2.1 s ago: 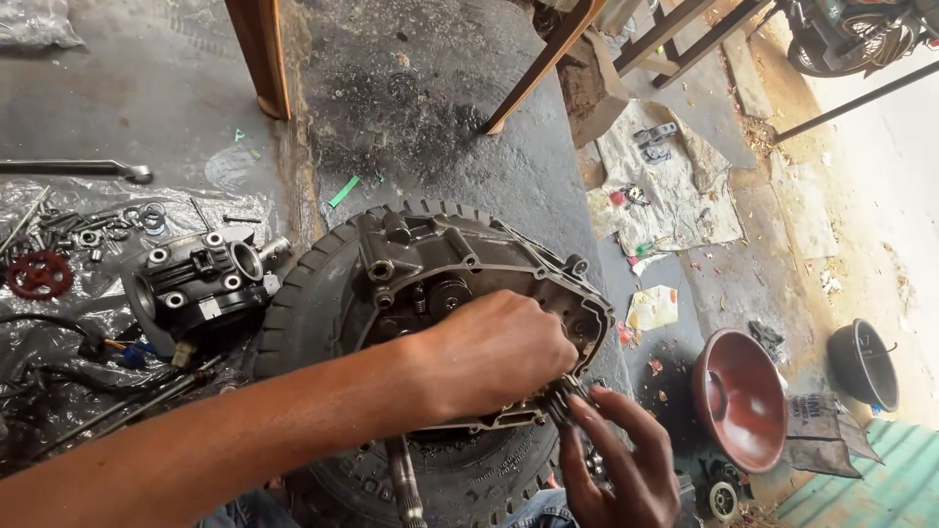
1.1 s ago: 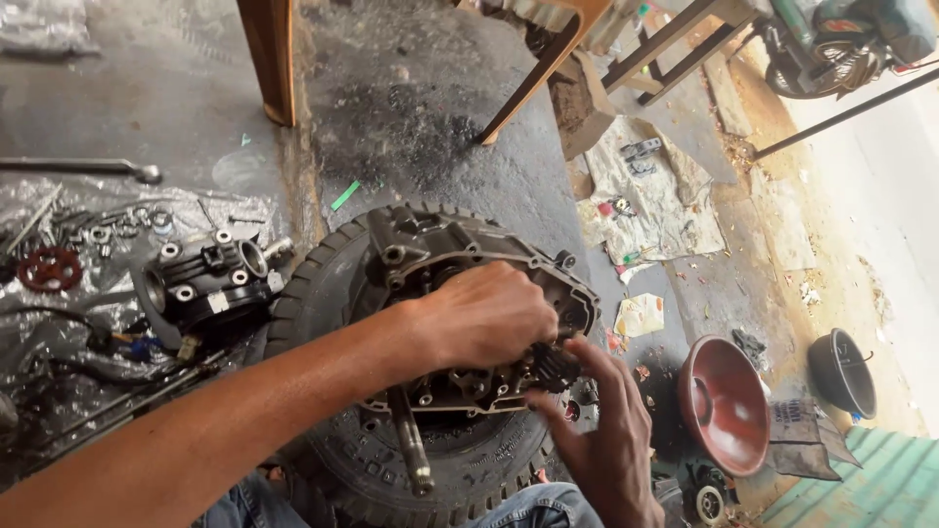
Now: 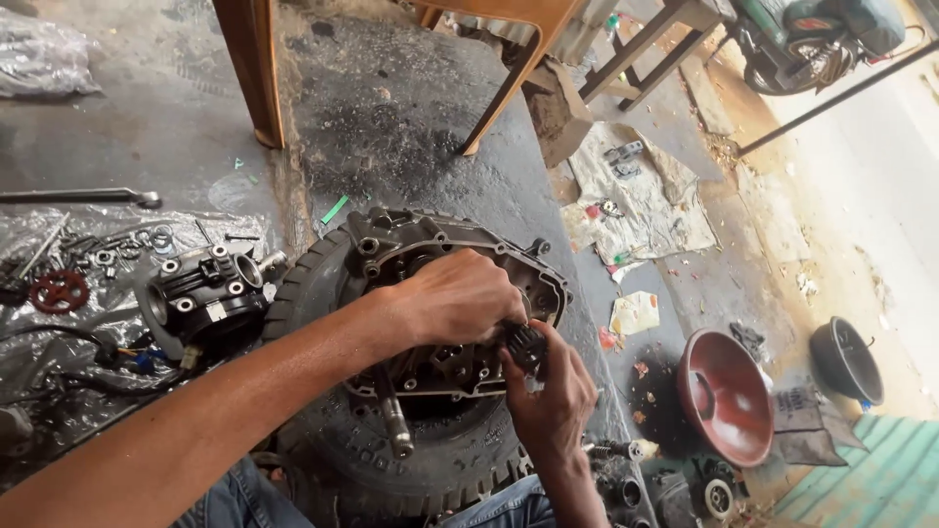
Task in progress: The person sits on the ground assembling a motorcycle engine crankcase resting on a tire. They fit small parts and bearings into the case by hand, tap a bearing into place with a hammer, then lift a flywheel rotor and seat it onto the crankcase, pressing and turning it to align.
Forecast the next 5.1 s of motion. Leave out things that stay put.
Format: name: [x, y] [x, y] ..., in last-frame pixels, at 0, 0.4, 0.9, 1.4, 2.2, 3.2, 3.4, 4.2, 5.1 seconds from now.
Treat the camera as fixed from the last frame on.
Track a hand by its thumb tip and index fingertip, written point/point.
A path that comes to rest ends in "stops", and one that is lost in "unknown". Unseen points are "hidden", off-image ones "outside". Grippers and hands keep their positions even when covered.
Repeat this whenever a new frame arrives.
small steel pinion gear: [525, 348] [525, 346] [531, 343] [532, 339] hidden [525, 335] [518, 326] [529, 349] [529, 349]
left hand: [496, 314]/[522, 326] [498, 304]/[521, 319] [494, 302]/[524, 319] [491, 295]/[523, 318] [495, 294]/[495, 304] [491, 305]/[509, 310] [492, 289]/[497, 308] [496, 313]/[524, 308] [501, 292]/[489, 307]
right hand: [504, 351]/[537, 325] [507, 347]/[548, 346] [510, 329]/[536, 336] [511, 332]/[545, 344] [539, 291]/[581, 255] [506, 348]/[539, 327] [505, 339]/[546, 344] [564, 407]/[579, 370] outside/[601, 525]

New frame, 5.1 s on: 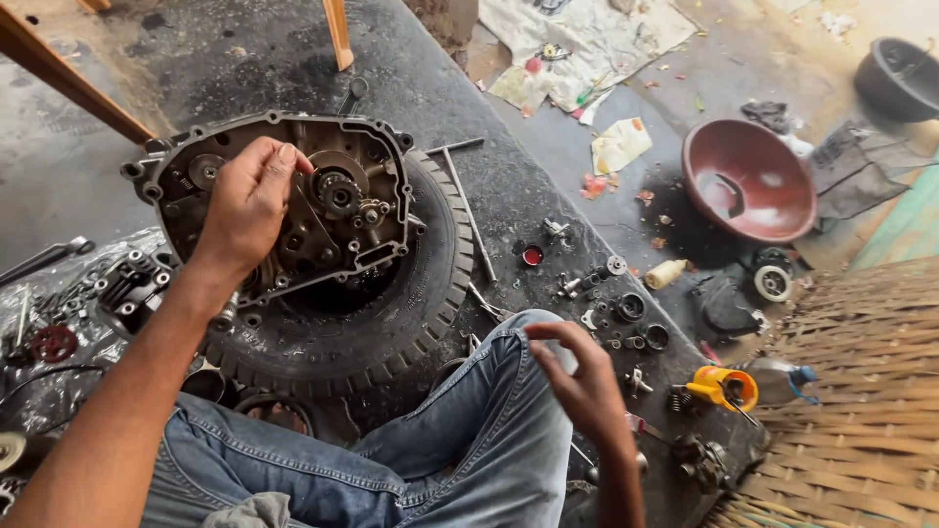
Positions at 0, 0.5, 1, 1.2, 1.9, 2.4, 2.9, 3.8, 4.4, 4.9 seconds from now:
small steel pinion gear: [339, 195] [339, 195] [340, 159] [339, 180] [339, 206] [340, 205] [337, 203] [300, 182] [193, 248] [333, 369]
ball-peen hammer: hidden hidden [598, 470] [612, 466] [541, 306] [432, 256] [429, 255] [628, 400] hidden hidden
left hand: [292, 149]/[305, 173] [293, 152]/[297, 162] [320, 174]/[324, 163] [338, 182]/[333, 167] [339, 222]/[331, 197] [326, 224]/[321, 199] [317, 223]/[315, 196] [275, 185]/[283, 161] [197, 258]/[222, 232] [348, 384]/[333, 359]
right hand: [532, 347]/[528, 331] [606, 323]/[611, 305] [602, 464]/[614, 452] [600, 479]/[615, 469] [542, 299]/[531, 285] [427, 231]/[412, 235] [422, 231]/[409, 237] [628, 415]/[643, 393] unknown

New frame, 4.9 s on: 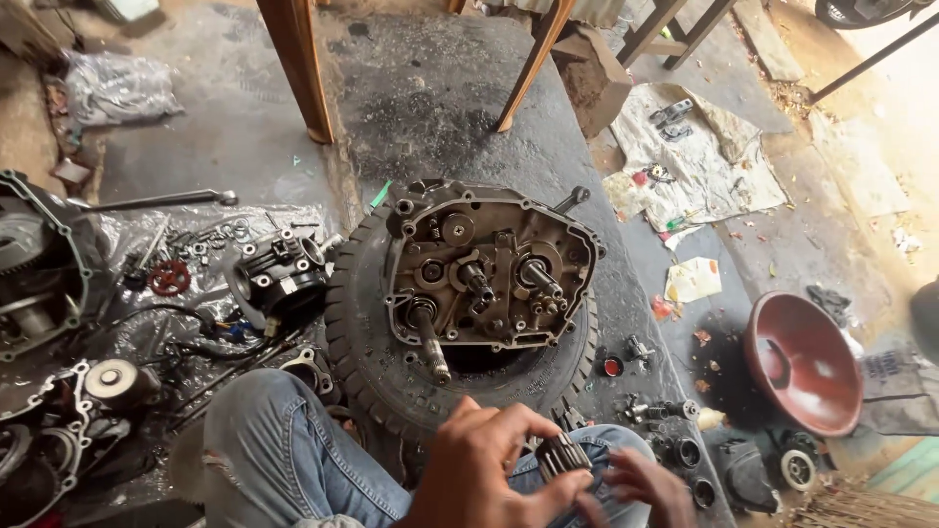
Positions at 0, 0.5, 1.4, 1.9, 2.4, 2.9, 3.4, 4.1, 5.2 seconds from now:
small steel pinion gear: [562, 459] [600, 390] [595, 295] [589, 278] [591, 279] [589, 280] [589, 277] [580, 265] [591, 265]
left hand: [572, 479]/[544, 441] [509, 247]/[506, 260] [536, 263]/[539, 262] [537, 267]/[535, 258] [543, 260]/[535, 260] [541, 261]/[540, 258] stops
right hand: [620, 471]/[626, 459] [614, 409]/[604, 356] [589, 317]/[617, 275] [588, 303]/[602, 258] [592, 302]/[601, 259] [597, 299]/[600, 259] [597, 297]/[595, 254] [567, 275]/[590, 239] [569, 275]/[580, 238]

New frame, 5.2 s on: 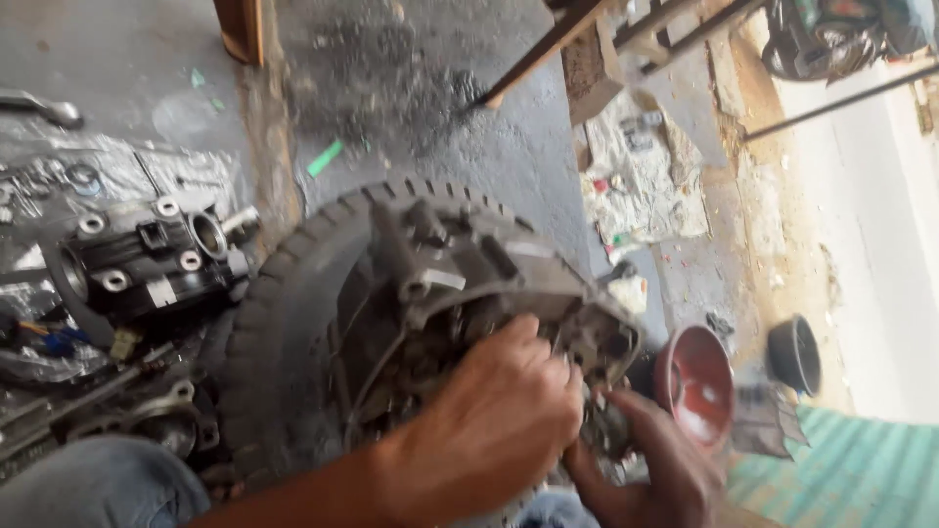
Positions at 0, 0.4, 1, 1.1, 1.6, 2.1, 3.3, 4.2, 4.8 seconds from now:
small steel pinion gear: [603, 427] [568, 389] outside outside [604, 487] [576, 455] [600, 447] [582, 429] [595, 443]
left hand: [553, 420]/[550, 397] [524, 368]/[516, 378] [505, 357]/[547, 358] [509, 354]/[541, 346] [594, 221]/[565, 195] [532, 192]/[522, 159] [525, 163]/[513, 143] [528, 167]/[518, 153] [531, 175]/[521, 154]
right hand: [568, 423]/[598, 386] [541, 393]/[585, 408] outside outside/[733, 515] [576, 504]/[612, 446] [543, 455]/[610, 447] [567, 440]/[620, 431] [548, 428]/[607, 412] [563, 434]/[617, 410]

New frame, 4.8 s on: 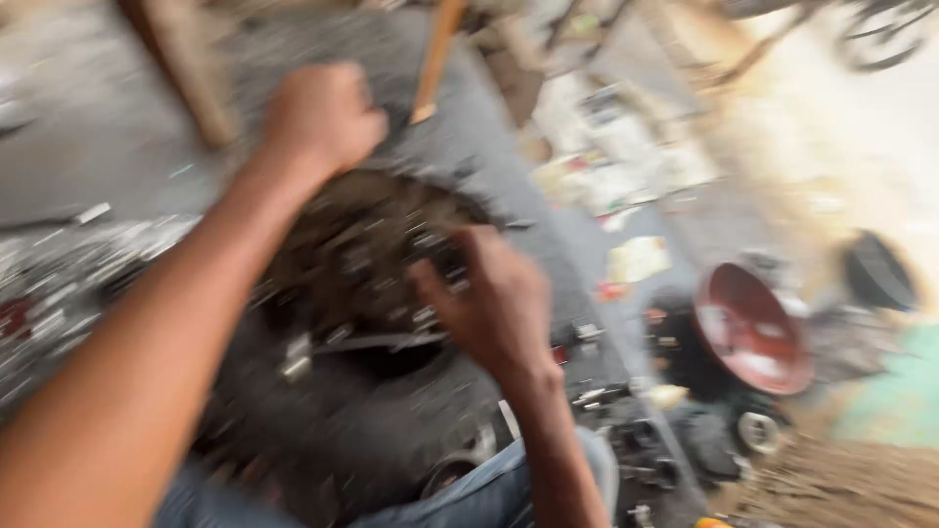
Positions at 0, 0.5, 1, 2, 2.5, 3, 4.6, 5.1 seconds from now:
small steel pinion gear: [452, 261] [442, 253] [441, 260] [454, 262] [477, 280] [446, 259] [445, 261] [463, 261]
left hand: [370, 117]/[355, 106] [369, 125]/[360, 115] [371, 121]/[361, 117] [371, 113]/[355, 107] [389, 115]/[343, 104] [379, 112]/[348, 101] [371, 111]/[347, 103] [360, 113]/[353, 112]
right hand: [419, 262]/[456, 228] [427, 270]/[450, 249] [416, 263]/[436, 247] [435, 266]/[455, 254] [445, 286]/[487, 253] [419, 259]/[455, 236] [400, 265]/[451, 225] [608, 415]/[610, 405]

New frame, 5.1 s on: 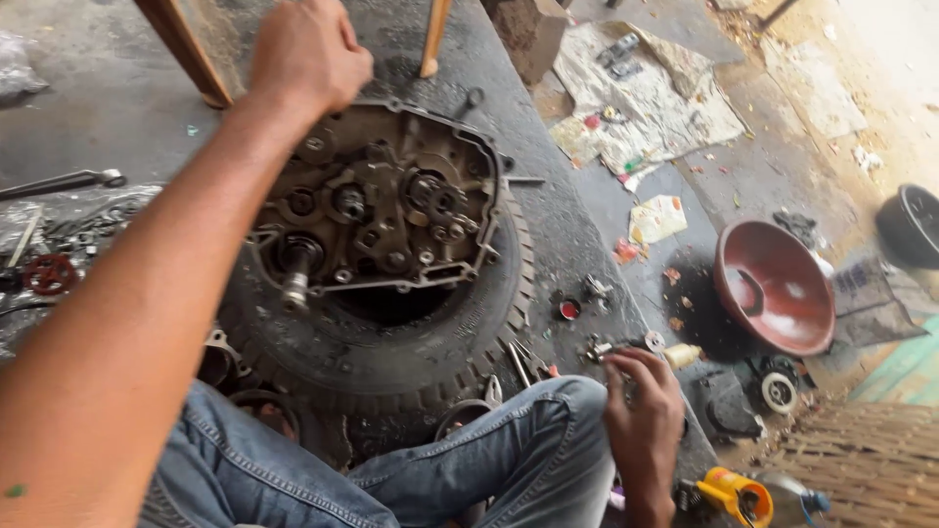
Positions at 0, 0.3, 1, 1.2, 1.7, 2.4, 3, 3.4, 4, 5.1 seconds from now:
ball-peen hammer: hidden hidden hidden hidden hidden [524, 282] [484, 264] [524, 272] [499, 299] [499, 283]
right hand: [608, 365]/[610, 356] [635, 454]/[649, 445] [562, 469]/[563, 479] [575, 494]/[583, 502] [618, 477]/[635, 461] [499, 295]/[529, 264] [464, 280]/[488, 264] [498, 281]/[525, 255] [476, 307]/[498, 286] [473, 294]/[502, 262]

